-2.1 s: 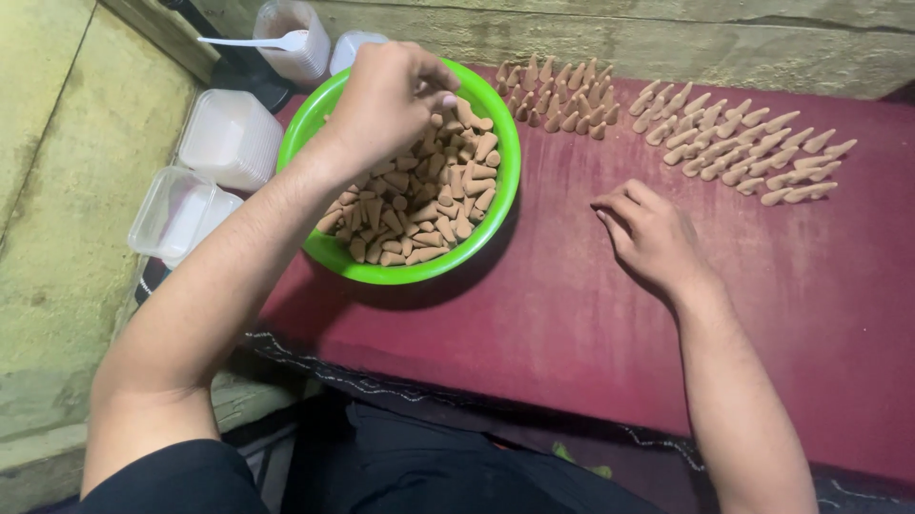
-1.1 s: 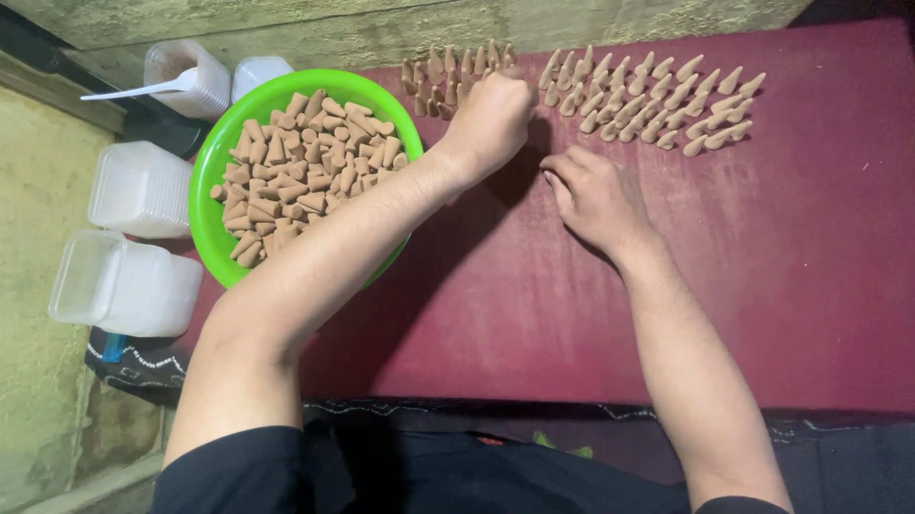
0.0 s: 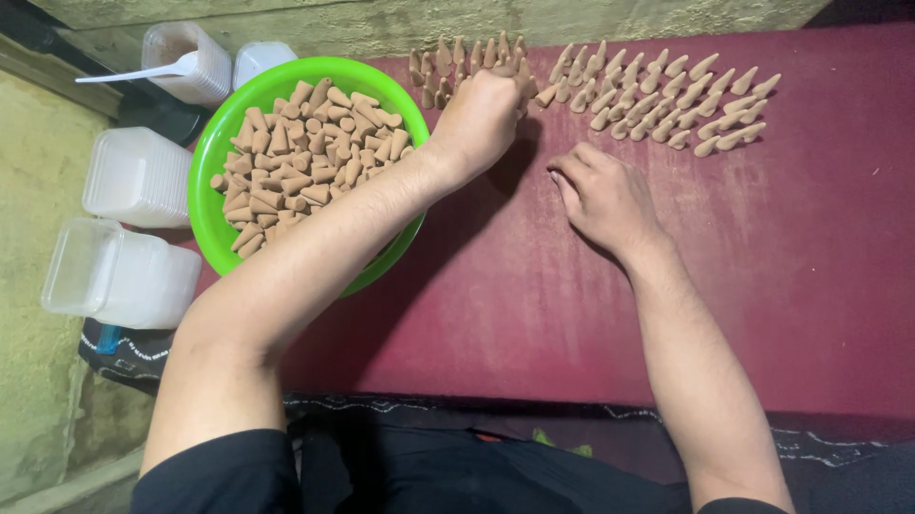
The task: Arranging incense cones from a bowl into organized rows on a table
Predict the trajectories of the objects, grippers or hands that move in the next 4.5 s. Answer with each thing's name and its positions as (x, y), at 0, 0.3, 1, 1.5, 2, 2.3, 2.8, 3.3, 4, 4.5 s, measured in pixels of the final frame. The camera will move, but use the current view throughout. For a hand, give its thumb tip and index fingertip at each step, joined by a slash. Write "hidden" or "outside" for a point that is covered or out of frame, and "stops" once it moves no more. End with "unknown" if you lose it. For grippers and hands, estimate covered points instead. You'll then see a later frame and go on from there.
brown incense cone: (548, 94) (549, 95) hidden hidden (510, 117) stops
left hand: (503, 109)/(511, 114) (521, 107)/(526, 112) (543, 99)/(544, 113) (543, 112)/(538, 116) (335, 171)/(321, 168) (283, 178)/(277, 172) (224, 125)/(229, 122) (261, 149)/(254, 111) (254, 148)/(249, 135) (238, 140)/(238, 137)
right hand: (556, 176)/(553, 168) (557, 179)/(551, 166) (560, 179)/(561, 175) (568, 184)/(575, 187) (551, 180)/(542, 172) (548, 174)/(539, 167) (542, 171)/(536, 172) (549, 173)/(543, 171) (407, 159)/(396, 153) (321, 118)/(324, 105)

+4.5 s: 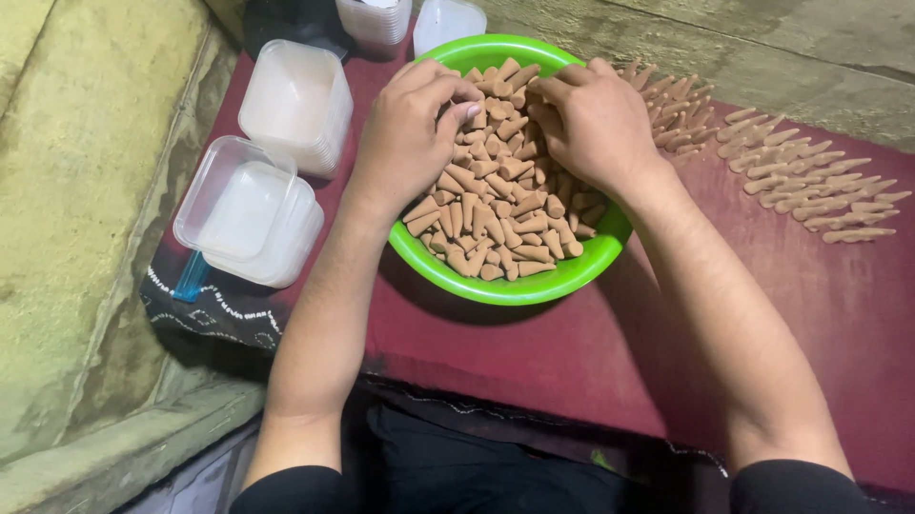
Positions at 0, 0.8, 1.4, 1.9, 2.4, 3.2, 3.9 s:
light tan incense cone: hidden hidden hidden hidden hidden (593, 166) (747, 174)
right hand: (536, 106)/(536, 92) (500, 198)/(506, 178) (517, 173)/(523, 151) (498, 197)/(497, 169) (488, 201)/(478, 178) (583, 183)/(612, 160) (744, 171)/(755, 175)

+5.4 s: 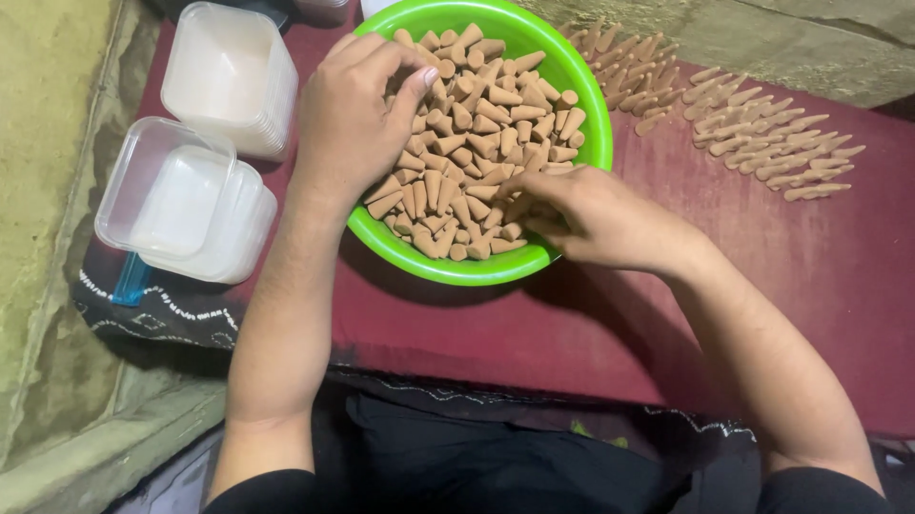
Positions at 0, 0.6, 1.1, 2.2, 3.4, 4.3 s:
light tan incense cone: hidden hidden hidden (735, 200) (747, 145) hidden
left hand: (427, 72)/(423, 70) (426, 75)/(420, 76) (425, 78)/(416, 82) (441, 81)/(426, 93) (451, 81)/(428, 91) (440, 85)/(444, 79)
right hand: (552, 229)/(492, 201) (549, 218)/(484, 178) (507, 217)/(475, 182) (736, 201)/(733, 193) (638, 197)/(643, 170) (445, 225)/(430, 196)

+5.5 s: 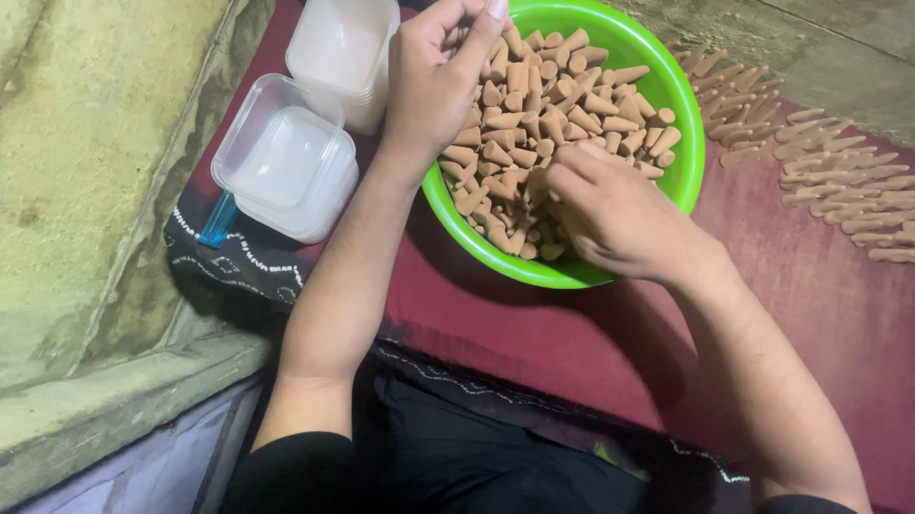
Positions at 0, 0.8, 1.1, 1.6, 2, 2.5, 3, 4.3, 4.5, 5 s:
brown incense cone: hidden hidden (765, 121) hidden hidden hidden (741, 152) stops
right hand: (566, 199)/(555, 199) (558, 174)/(533, 162) (769, 121)/(789, 109) (708, 150)/(719, 141) (712, 145)/(724, 142) (724, 138)/(726, 138) (770, 146)/(761, 123) (687, 138)/(703, 126) (691, 131)/(696, 128) (734, 138)/(732, 128)

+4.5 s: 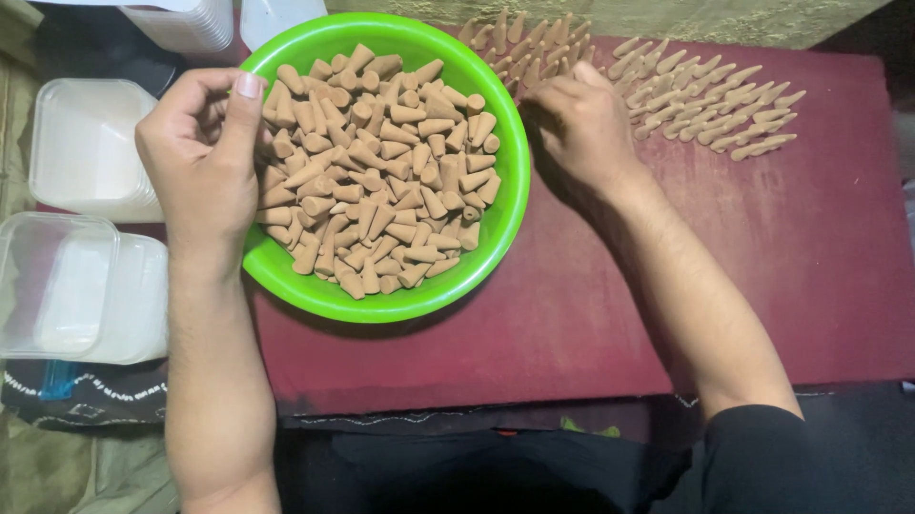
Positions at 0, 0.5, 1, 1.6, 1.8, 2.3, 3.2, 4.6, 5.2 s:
left hand: (253, 77)/(259, 88) (254, 79)/(261, 90) (254, 84)/(266, 96) (252, 88)/(266, 102) (254, 89)/(266, 107) (221, 78)/(243, 83) (204, 77)/(220, 85) (227, 69)/(231, 76) (234, 68)/(237, 79)
right hand: (523, 106)/(526, 101) (540, 113)/(530, 107) (427, 219)/(414, 191) (390, 241)/(336, 225) (379, 236)/(369, 218) (348, 195)/(341, 185) (295, 187)/(287, 185) (605, 113)/(607, 118) (593, 111)/(597, 100)

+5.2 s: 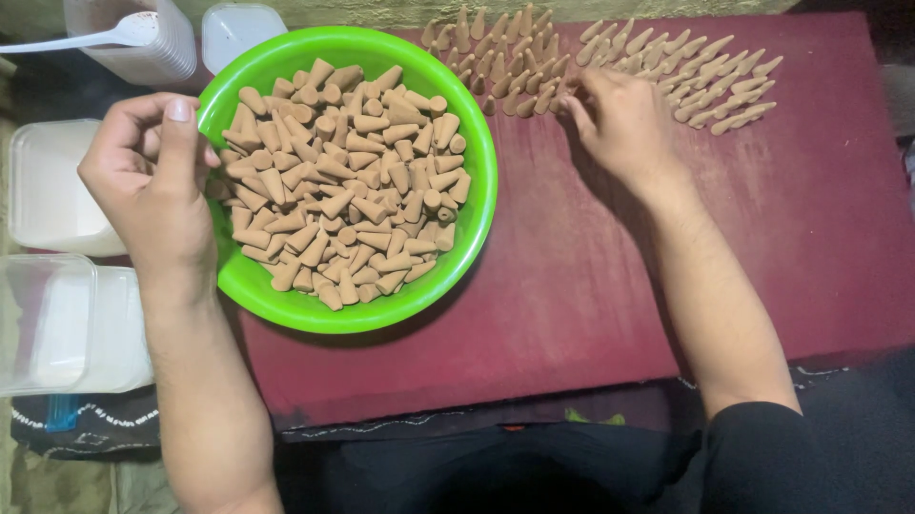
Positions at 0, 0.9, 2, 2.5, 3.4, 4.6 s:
brown incense cone: (559, 103) (558, 211) (596, 80) (559, 101) (570, 96) (570, 96)
left hand: (183, 99)/(189, 109) (185, 97)/(190, 104) (187, 98)/(190, 108) (190, 99)/(194, 111) (215, 110)/(219, 116) (320, 182)/(346, 177)
right hand: (561, 100)/(564, 89) (534, 227)/(533, 195) (598, 85)/(601, 74) (573, 78)/(567, 74) (511, 226)/(508, 173) (497, 258)/(483, 204)

